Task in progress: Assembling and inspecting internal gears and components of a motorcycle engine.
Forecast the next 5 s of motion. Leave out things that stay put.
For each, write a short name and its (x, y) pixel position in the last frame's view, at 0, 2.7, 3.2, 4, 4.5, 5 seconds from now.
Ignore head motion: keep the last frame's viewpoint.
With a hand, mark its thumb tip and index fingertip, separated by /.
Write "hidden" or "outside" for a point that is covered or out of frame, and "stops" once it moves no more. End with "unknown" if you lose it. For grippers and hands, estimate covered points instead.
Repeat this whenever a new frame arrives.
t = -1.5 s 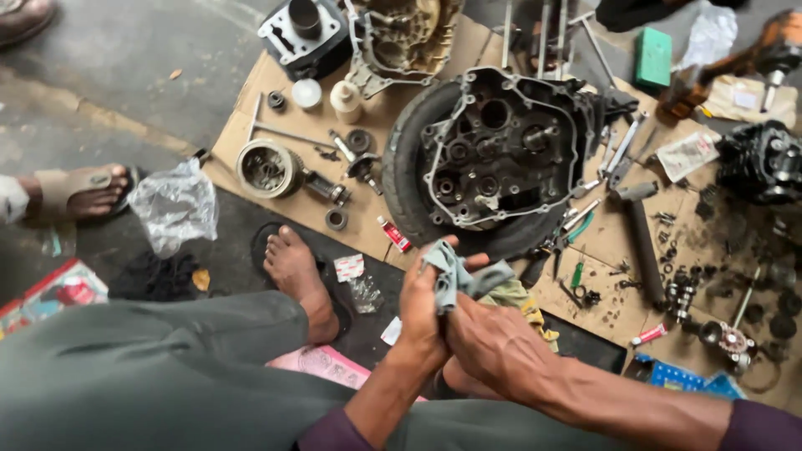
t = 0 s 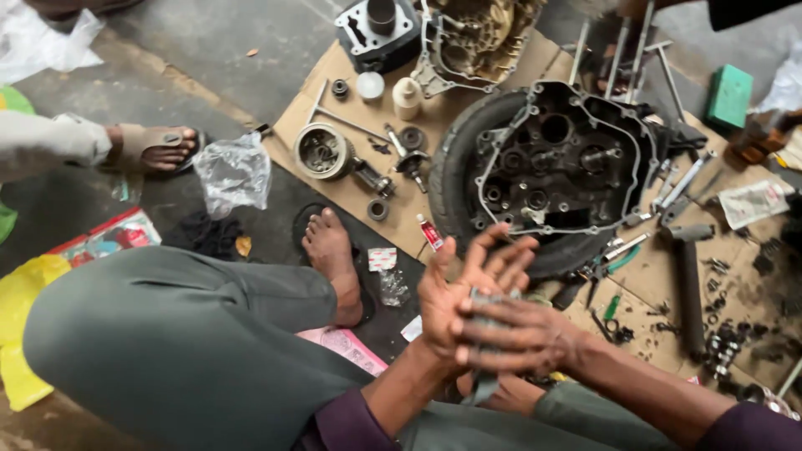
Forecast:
blue-grey rag: (489, 328) (336, 210) (349, 207) (415, 230) stops
steel shaft with large gear: (409, 160) (409, 160) (409, 160) (389, 156) (380, 180) (535, 312)
left hand: (443, 240)/(503, 226) (397, 184)/(385, 180) (406, 183)/(391, 185) (411, 153)/(384, 165) (404, 164)/(405, 181) (510, 227)/(558, 258)

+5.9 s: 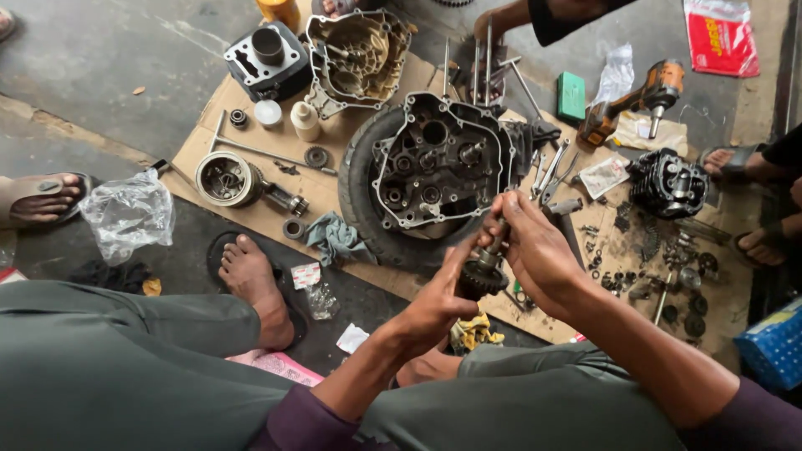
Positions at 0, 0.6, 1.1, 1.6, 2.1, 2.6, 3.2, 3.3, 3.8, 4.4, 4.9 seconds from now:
steel shaft with large gear: (484, 273) (481, 258) (492, 261) (502, 262) (498, 264) (495, 263) (474, 249) (459, 234) (424, 180) (415, 144) (396, 129)
left hand: (471, 316)/(487, 233) (484, 294)/(486, 248) (481, 272)/(495, 280) (481, 313)/(498, 281) (478, 307)/(495, 281) (477, 304)/(494, 275) (466, 257)/(477, 252) (452, 245)/(465, 239) (431, 231)/(446, 222) (352, 184)/(355, 182) (362, 189)/(365, 193)
right hand: (511, 197)/(494, 213) (524, 193)/(506, 212) (523, 193)/(506, 210) (524, 195)/(508, 215) (526, 195)/(510, 216) (531, 193)/(513, 215) (516, 171)/(498, 194) (496, 154)/(483, 178) (444, 124)/(460, 165) (486, 95)/(482, 132) (477, 85)/(467, 123)

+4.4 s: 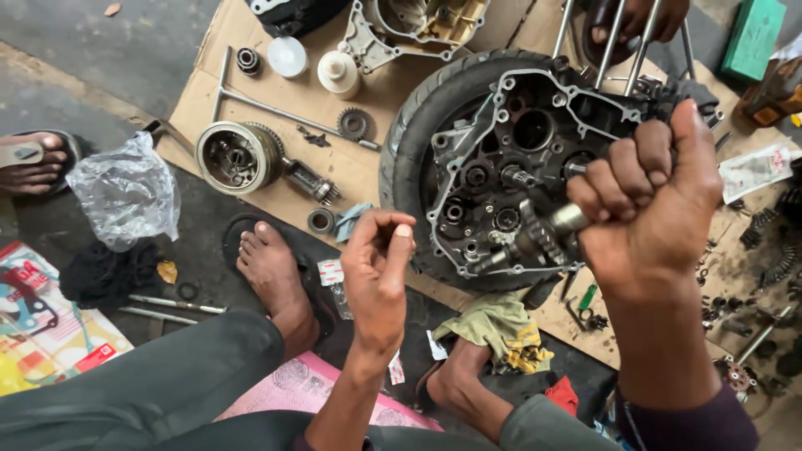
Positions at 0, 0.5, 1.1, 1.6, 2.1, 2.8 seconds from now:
steel shaft with large gear: (541, 233) (523, 211) (484, 215) (469, 210) (453, 211) (441, 201)
left hand: (406, 228)/(410, 223) (419, 226)/(423, 231) (387, 208)/(387, 207) (379, 202)/(380, 198) (376, 200)/(376, 196) (378, 194)/(381, 191)
right hand: (697, 112)/(664, 192) (705, 111)/(648, 185) (619, 198)/(559, 244) (579, 208)/(531, 243) (535, 226)/(494, 256) (497, 208)/(471, 242)

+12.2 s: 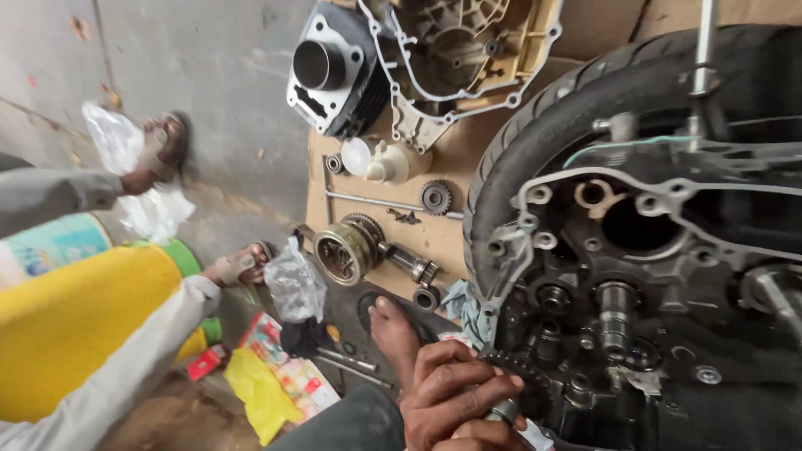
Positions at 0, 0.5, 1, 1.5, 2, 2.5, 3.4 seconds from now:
steel shaft with large gear: (514, 391) (490, 393) (505, 391) (510, 382) (524, 383) (524, 382) (524, 365)
left hand: (518, 418)/(510, 389) (485, 414)/(493, 386) (487, 422)/(508, 382) (510, 412)/(500, 366) (506, 416)/(509, 364) (503, 406)/(502, 363) (484, 386)/(481, 364)

